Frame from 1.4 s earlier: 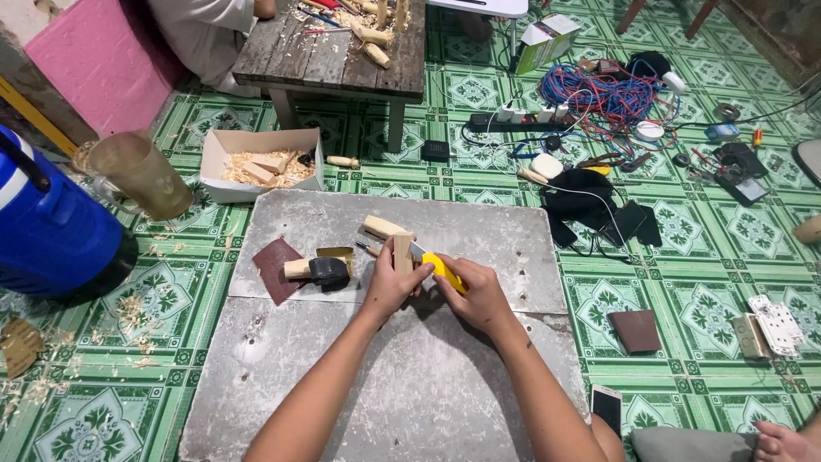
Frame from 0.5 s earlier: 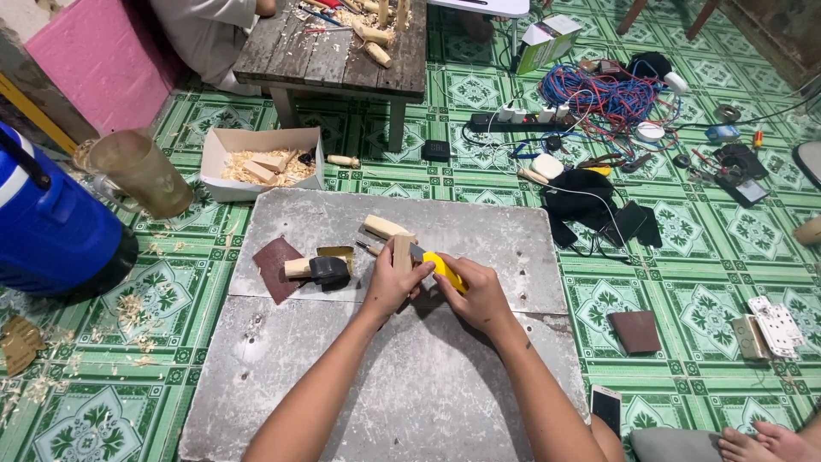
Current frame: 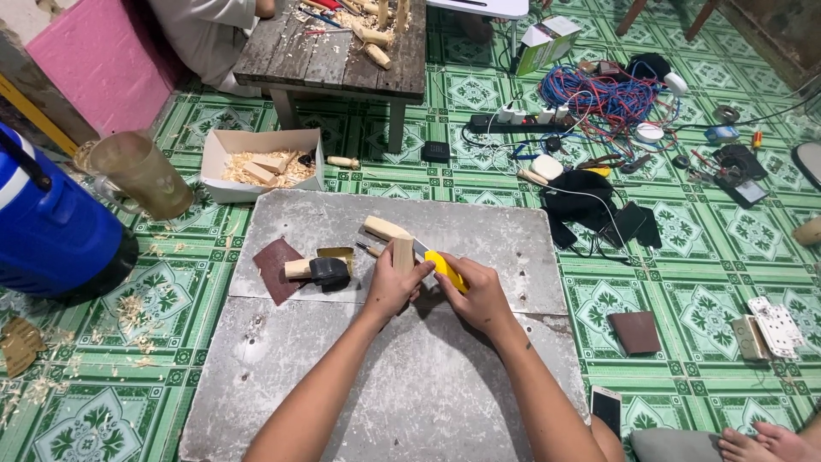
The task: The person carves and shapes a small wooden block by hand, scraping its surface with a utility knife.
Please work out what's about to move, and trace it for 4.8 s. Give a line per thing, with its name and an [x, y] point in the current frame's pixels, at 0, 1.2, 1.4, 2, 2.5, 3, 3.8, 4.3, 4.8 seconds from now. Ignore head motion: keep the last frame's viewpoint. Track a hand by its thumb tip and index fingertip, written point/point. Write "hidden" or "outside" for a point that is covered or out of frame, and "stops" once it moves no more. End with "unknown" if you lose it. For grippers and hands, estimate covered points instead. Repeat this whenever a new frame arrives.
left hand: [431, 262]/[411, 255] [436, 270]/[418, 230] [436, 270]/[419, 234] [434, 268]/[416, 240] [436, 267]/[414, 242] [437, 266]/[411, 241] [438, 261]/[416, 245] [427, 256]/[412, 249] [436, 271]/[425, 246]

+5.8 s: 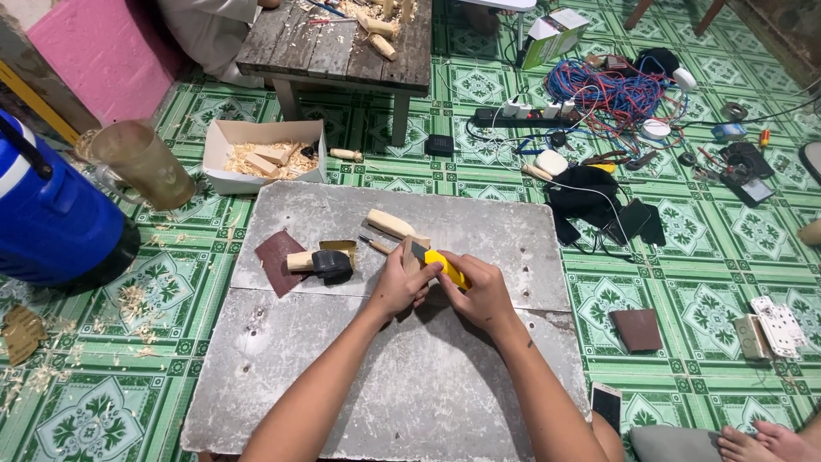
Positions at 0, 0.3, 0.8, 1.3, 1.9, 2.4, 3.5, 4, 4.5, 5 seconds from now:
small rectangular wooden block: [412, 259] [412, 259] [412, 260] [414, 261] [410, 257] [413, 256] [404, 251] [371, 235] [361, 228] [405, 260]
yellow utility knife: [444, 267] [450, 263] [442, 270] [442, 269] [447, 263] [443, 263] [448, 257] [468, 246] [449, 278] [431, 296]
left hand: [439, 263]/[429, 257] [437, 259]/[422, 256] [441, 265]/[428, 245] [438, 264]/[429, 254] [436, 257]/[422, 252] [440, 261]/[427, 233] [428, 251]/[411, 246] [394, 227]/[381, 218] [364, 219]/[379, 198] [427, 266]/[440, 243]
right hand: [441, 277]/[440, 254] [446, 268]/[448, 248] [440, 280]/[439, 258] [439, 279]/[439, 256] [441, 269]/[443, 247] [440, 274]/[440, 252] [441, 264]/[447, 240] [461, 249]/[464, 231] [431, 267]/[418, 257] [433, 275]/[422, 265]

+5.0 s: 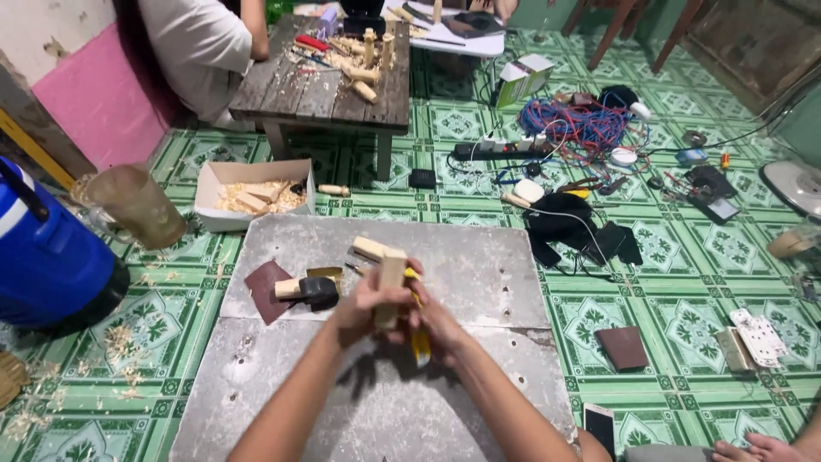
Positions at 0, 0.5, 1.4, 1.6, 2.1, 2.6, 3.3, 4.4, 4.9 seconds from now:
small rectangular wooden block: [390, 285] [382, 265] [381, 272] [393, 276] [383, 278] [398, 285] [402, 280] [396, 281] [404, 282]
yellow utility knife: [417, 321] [468, 276] [471, 286] [437, 306] [478, 278] [445, 278] [429, 284] [433, 283] [426, 291]
left hand: [410, 290]/[422, 268] [396, 253]/[399, 244] [387, 269]/[405, 248] [395, 271]/[419, 250] [395, 268]/[404, 252] [413, 283]/[410, 262] [423, 287]/[405, 266] [421, 277]/[407, 268] [426, 295]/[418, 259]
right hand: [418, 301]/[407, 292] [457, 267]/[448, 255] [457, 277]/[456, 243] [426, 299]/[426, 285] [465, 267]/[457, 251] [438, 284]/[437, 266] [431, 295]/[422, 268] [428, 287]/[426, 263] [424, 300]/[422, 276]

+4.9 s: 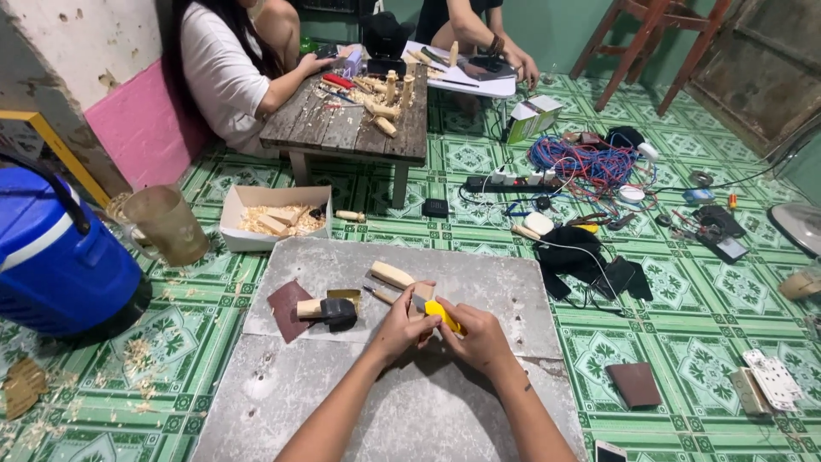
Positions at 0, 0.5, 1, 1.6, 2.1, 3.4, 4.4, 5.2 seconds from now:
yellow utility knife: [441, 314] [445, 312] [447, 314] [441, 317] [446, 313] [468, 295] [446, 308] [463, 298]
left hand: [441, 319]/[433, 284] [439, 315]/[426, 296] [438, 304]/[425, 291] [441, 316]/[433, 300] [444, 309]/[431, 304] [423, 316]/[424, 298] [425, 315]/[424, 299] [426, 300]/[430, 288]
right hand: [440, 324]/[437, 300] [444, 320]/[443, 297] [441, 319]/[440, 300] [441, 325]/[435, 302] [444, 321]/[441, 296] [462, 298]/[467, 287] [443, 313]/[446, 297] [462, 298]/[452, 287]

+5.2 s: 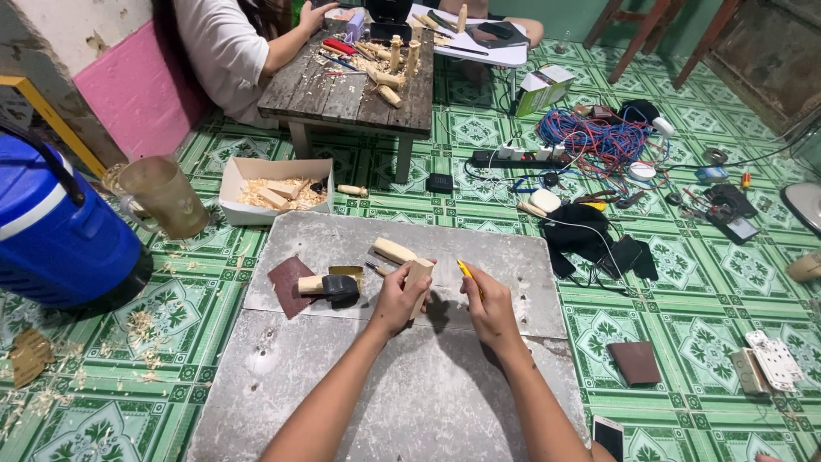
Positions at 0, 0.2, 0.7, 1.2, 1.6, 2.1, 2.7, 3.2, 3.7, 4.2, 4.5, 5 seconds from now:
small rectangular wooden block: [417, 281] [419, 278] [437, 290] [438, 298] [439, 301] [428, 286] [418, 286] [424, 287] [430, 280] [423, 277] stops
yellow utility knife: [468, 276] [466, 281] [467, 280] [469, 282] [460, 286] [507, 265] [479, 269] [455, 287] [454, 288] [465, 275] [455, 286] [455, 286]
left hand: [430, 277]/[434, 265] [431, 279]/[430, 257] [444, 287]/[445, 260] [442, 288]/[448, 267] [440, 291]/[450, 274] [425, 270]/[432, 257] [418, 261]/[434, 254] [428, 271]/[434, 247] [449, 289]/[439, 249] [446, 273]/[435, 253] [449, 285]/[432, 248] [454, 282]/[431, 278]
right hand: [467, 276]/[457, 264] [463, 278]/[454, 263] [450, 289]/[448, 273] [449, 288]/[446, 280] [452, 291]/[447, 284] [475, 268]/[481, 274] [476, 276]/[471, 248] [451, 294]/[449, 268] [453, 296]/[450, 271] [460, 279]/[463, 260] [452, 294]/[451, 271] [452, 294]/[450, 269]

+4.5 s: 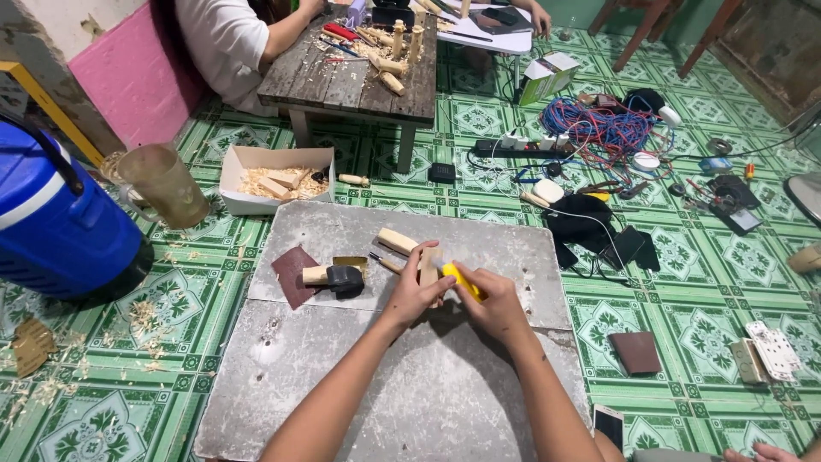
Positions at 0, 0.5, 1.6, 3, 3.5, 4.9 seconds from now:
left hand: [454, 278]/[437, 241] [459, 276]/[435, 272] [448, 271]/[437, 261] [448, 269]/[439, 260] [448, 269]/[431, 254] [455, 285]/[446, 253]

